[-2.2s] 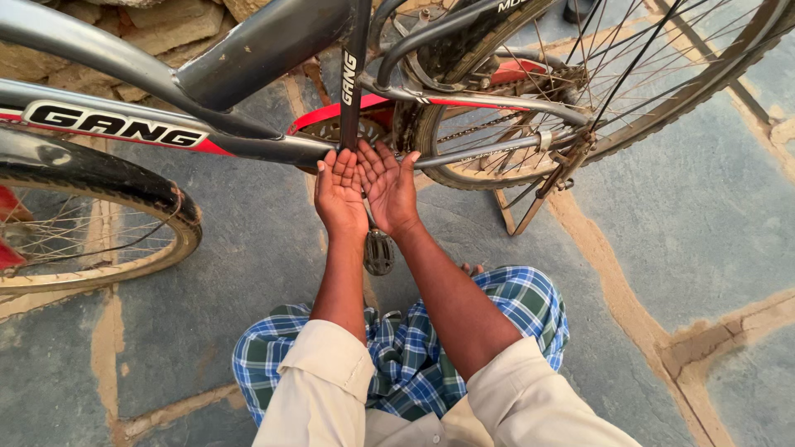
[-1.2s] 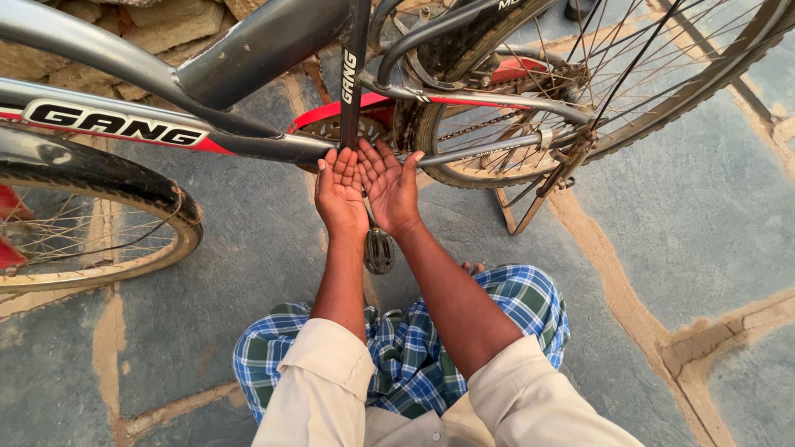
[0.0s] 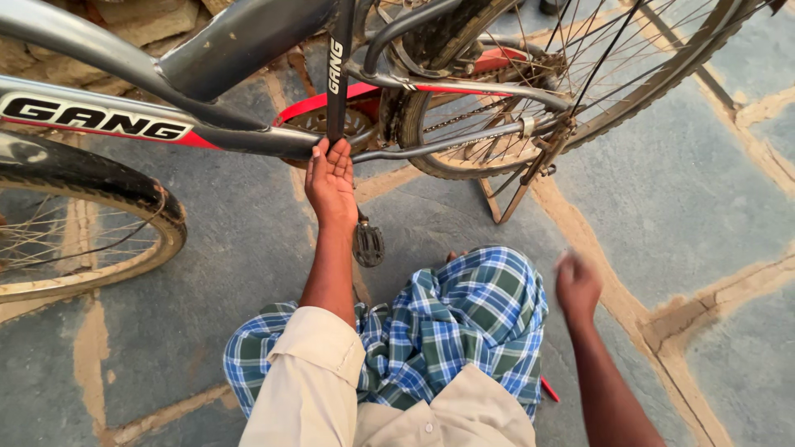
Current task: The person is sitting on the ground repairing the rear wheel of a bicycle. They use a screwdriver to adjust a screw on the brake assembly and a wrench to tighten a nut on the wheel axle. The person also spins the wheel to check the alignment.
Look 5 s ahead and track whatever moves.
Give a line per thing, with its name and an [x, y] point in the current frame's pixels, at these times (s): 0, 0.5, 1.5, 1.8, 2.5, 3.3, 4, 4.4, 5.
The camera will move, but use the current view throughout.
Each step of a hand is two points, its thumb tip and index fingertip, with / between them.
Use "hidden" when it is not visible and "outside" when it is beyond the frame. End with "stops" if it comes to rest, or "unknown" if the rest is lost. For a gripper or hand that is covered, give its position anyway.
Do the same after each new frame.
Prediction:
green and yellow screwdriver: hidden hidden [432, 228] [436, 223] [391, 219] [381, 227] [378, 233] [388, 234] [390, 240]
red-handled pliers: [549, 390] [549, 390] [466, 225] [475, 214] [415, 197] [407, 203] stops
rusty brown wrench: hidden hidden hidden hidden hidden hidden [452, 189] [434, 190] [434, 217]
left hand: [314, 152]/[326, 138] [314, 152]/[326, 138] [434, 245]/[434, 225] [439, 256]/[460, 214] [404, 221]/[398, 198] [414, 257]/[407, 231] [409, 255]/[403, 230] [421, 264]/[411, 235] [413, 276]/[403, 266]
right hand: [562, 255]/[561, 261] [472, 307]/[474, 283] [498, 242]/[505, 226] [505, 320]/[519, 293] [461, 222]/[450, 205] [513, 313]/[526, 287] [462, 213]/[460, 197] [451, 206]/[441, 197] [431, 208]/[430, 203]

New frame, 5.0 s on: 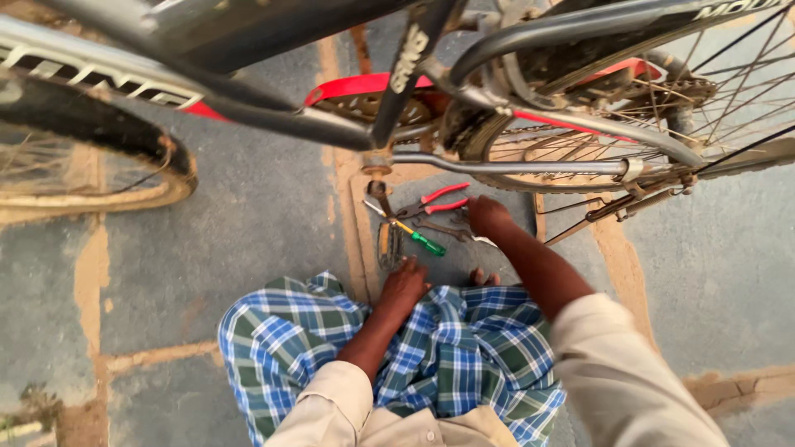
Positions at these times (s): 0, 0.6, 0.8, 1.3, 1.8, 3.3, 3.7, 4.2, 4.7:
small silver wrench: hidden [466, 214] [457, 202] [408, 210] [395, 213] [645, 106] [633, 109] [589, 114] [583, 116]
left hand: [431, 285]/[424, 270] [388, 224]/[385, 211] [387, 209]/[371, 207] [386, 186]/[375, 179] [385, 189]/[381, 186] [555, 116]/[594, 87] [569, 115]/[596, 84] [547, 114]/[586, 75] [534, 111]/[589, 68]
right hand: [471, 213]/[471, 206] [467, 219]/[475, 212] [459, 211]/[465, 196] [408, 220]/[408, 213] [397, 222]/[401, 213] [654, 120]/[660, 111] [601, 114]/[630, 87] [566, 107]/[621, 72] [571, 111]/[618, 70]

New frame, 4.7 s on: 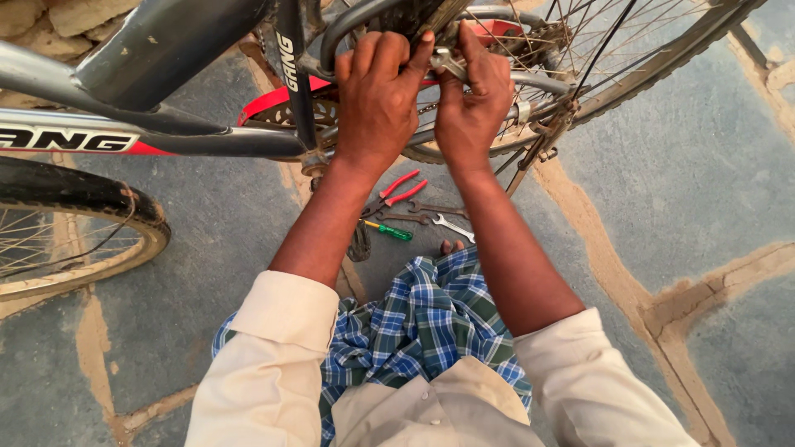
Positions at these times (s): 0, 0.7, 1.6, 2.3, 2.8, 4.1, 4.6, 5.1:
small silver wrench: [452, 67] [497, 47] [485, 53] [486, 46] [486, 40] [499, 18] [497, 19] [537, 19]
left hand: [410, 72]/[432, 26] [433, 59]/outside [433, 58]/outside [428, 58]/outside [430, 58]/outside [428, 57]/outside [427, 56]/outside [422, 76]/outside
right hand: [445, 66]/[461, 23] [492, 49]/[491, 38] [477, 53]/[476, 38] [467, 34]/[463, 26] [492, 42]/[491, 34] [485, 13]/outside [494, 12]/outside [572, 8]/[595, 10]

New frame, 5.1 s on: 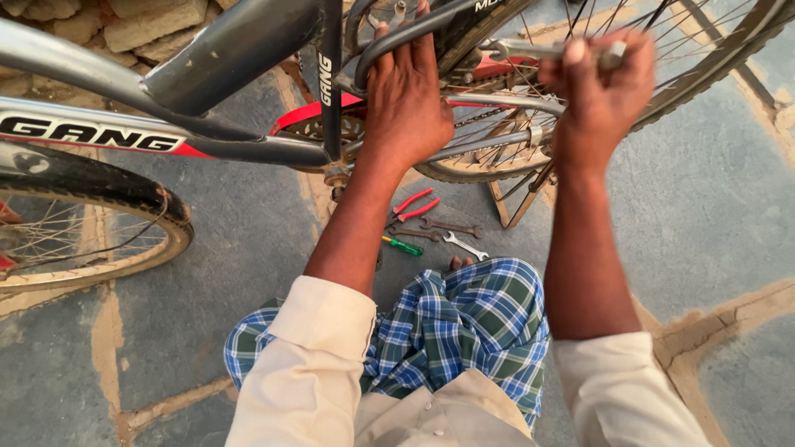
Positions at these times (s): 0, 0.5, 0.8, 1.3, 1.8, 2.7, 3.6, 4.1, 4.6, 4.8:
green and yellow screwdriver: [393, 242] [393, 242] [393, 242] [393, 242] [393, 242] [393, 242] [520, 217] [566, 204] [550, 208] [513, 220]
small silver wrench: [547, 51] [493, 137] [441, 155] [367, 154] [415, 200] [432, 242] [445, 246] stops
left hand: [439, 99]/[416, 5] [350, 125]/[335, 97] [330, 96]/[309, 69] [329, 95]/[312, 73] [309, 98]/[297, 80] [320, 111]/[306, 89] [480, 169]/[496, 140] [508, 156]/[528, 124] [507, 152]/[505, 125] [500, 189]/[516, 182]
right hand: [578, 44]/[599, 46] [486, 158]/[491, 143] [444, 173]/[441, 167] [370, 162]/[371, 161] [426, 215]/[423, 200] [443, 237]/[440, 236] [523, 245]/[534, 233] [565, 244]/[578, 235] [558, 254]/[551, 251] [509, 257]/[498, 254]

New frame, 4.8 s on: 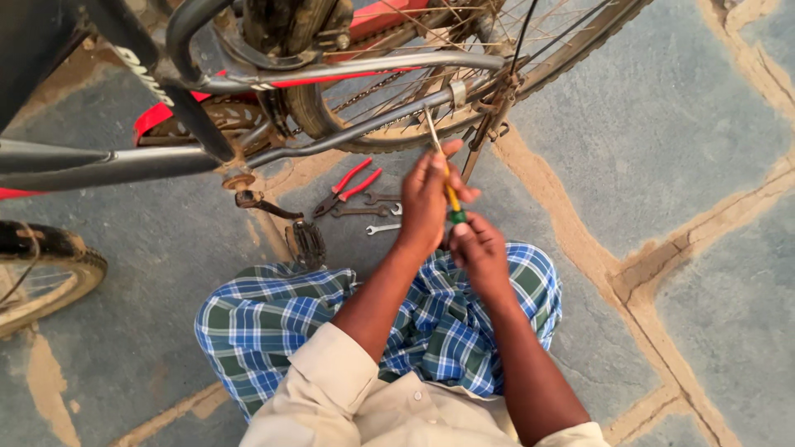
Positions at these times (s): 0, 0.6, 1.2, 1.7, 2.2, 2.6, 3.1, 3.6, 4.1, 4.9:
green and yellow screwdriver: [450, 189] [442, 204] [418, 209] [419, 214] [423, 212] [429, 215] [432, 214] [434, 213] [461, 169] [481, 176]
left hand: [435, 154]/[452, 142] [427, 214]/[436, 196] [422, 214]/[435, 200] [423, 211]/[430, 206] [420, 214]/[434, 209] [438, 219]/[447, 212] [443, 221]/[451, 210] [446, 219]/[447, 214] [441, 147]/[413, 104] [424, 122]/[424, 99]
right hand: [460, 226]/[449, 223] [500, 218]/[502, 191] [490, 216]/[491, 191] [491, 217]/[489, 198] [489, 236]/[487, 214] [498, 233]/[491, 218] [498, 231]/[494, 214] [492, 232]/[492, 214] [481, 222]/[473, 211] [485, 224]/[493, 204]

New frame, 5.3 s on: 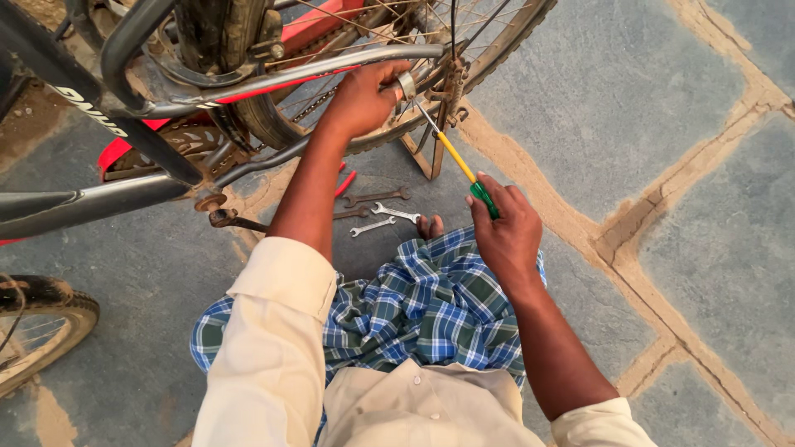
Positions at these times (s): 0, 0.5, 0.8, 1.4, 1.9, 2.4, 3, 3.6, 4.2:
left hand: [402, 91]/[406, 61] [402, 95]/[411, 83] [397, 103]/[411, 80] [402, 101]/[410, 80] [401, 101]/[410, 80] [404, 100]/[410, 81] [411, 81]/[407, 88] [413, 104]/[407, 85] [411, 73]/[405, 82]
right hand: [470, 200]/[481, 175] [470, 198]/[480, 172] [470, 196]/[481, 172] [473, 192]/[483, 167] [472, 194]/[482, 168] [484, 192]/[482, 163] [466, 199]/[467, 170] [484, 190]/[478, 169] [475, 177]/[459, 166]

